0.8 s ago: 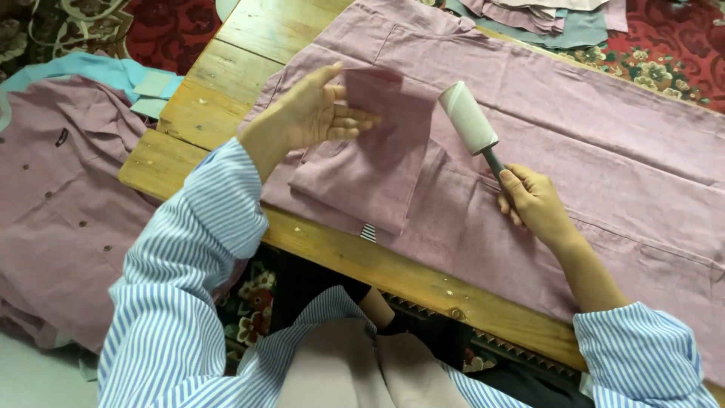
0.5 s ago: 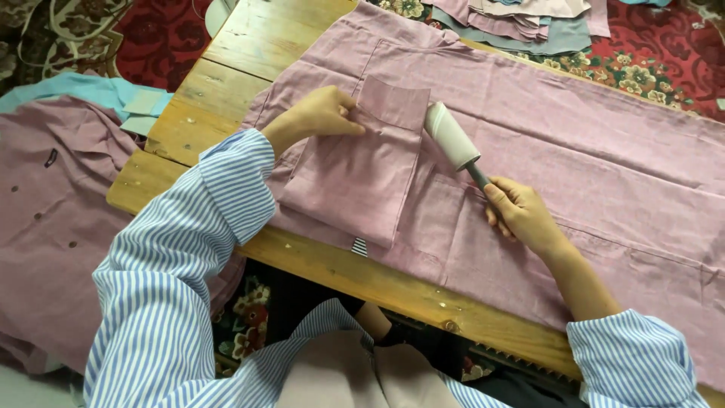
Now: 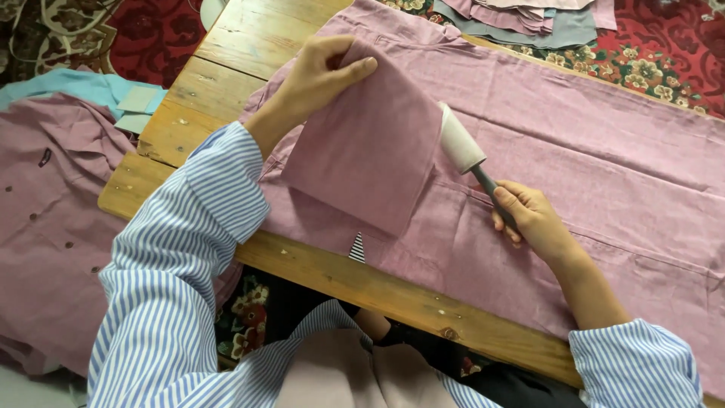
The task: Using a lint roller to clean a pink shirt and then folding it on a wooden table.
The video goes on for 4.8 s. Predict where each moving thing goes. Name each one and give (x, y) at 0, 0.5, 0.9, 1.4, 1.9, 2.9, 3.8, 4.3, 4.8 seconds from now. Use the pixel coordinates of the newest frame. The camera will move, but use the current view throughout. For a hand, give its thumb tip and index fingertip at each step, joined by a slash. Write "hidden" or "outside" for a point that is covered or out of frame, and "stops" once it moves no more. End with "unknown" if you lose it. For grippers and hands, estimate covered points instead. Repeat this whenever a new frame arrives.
lint roller with gray handle: (470, 156) (479, 142) (441, 153) (346, 179) (353, 172) (389, 174) (371, 158) (414, 107) (409, 186)
pink shirt with striped pocket triangle: (481, 178) (478, 176) (470, 173) stops
left hand: (374, 71)/(344, 77) (363, 93)/(375, 80) (333, 130)/(342, 77) (301, 142)/(319, 98) (303, 152)/(318, 96) (298, 197)/(330, 124) (295, 200)/(318, 107) stops
right hand: (497, 189)/(477, 189) (507, 181)/(484, 180) (464, 214)/(456, 190) (391, 221)/(405, 214) (396, 208)/(415, 200) (428, 213)/(448, 212) (406, 209)/(424, 203) (438, 150)/(461, 150) (429, 252)/(452, 246)

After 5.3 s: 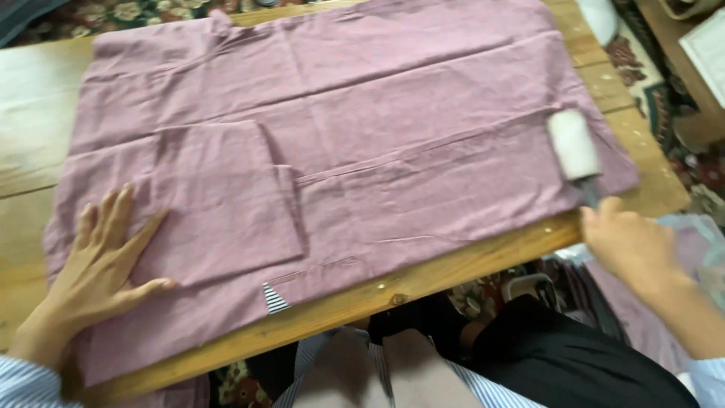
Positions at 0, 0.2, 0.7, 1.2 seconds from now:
lint roller with gray handle: (580, 162) (436, 239) (655, 133) (634, 102)
left hand: (172, 285)/(163, 206) (163, 283)/(162, 209) (135, 239)/(96, 201) (92, 263)/(59, 248)
right hand: (578, 222)/(603, 225) (486, 274)/(508, 270) (658, 177)/(686, 198) (624, 171)/(649, 165)

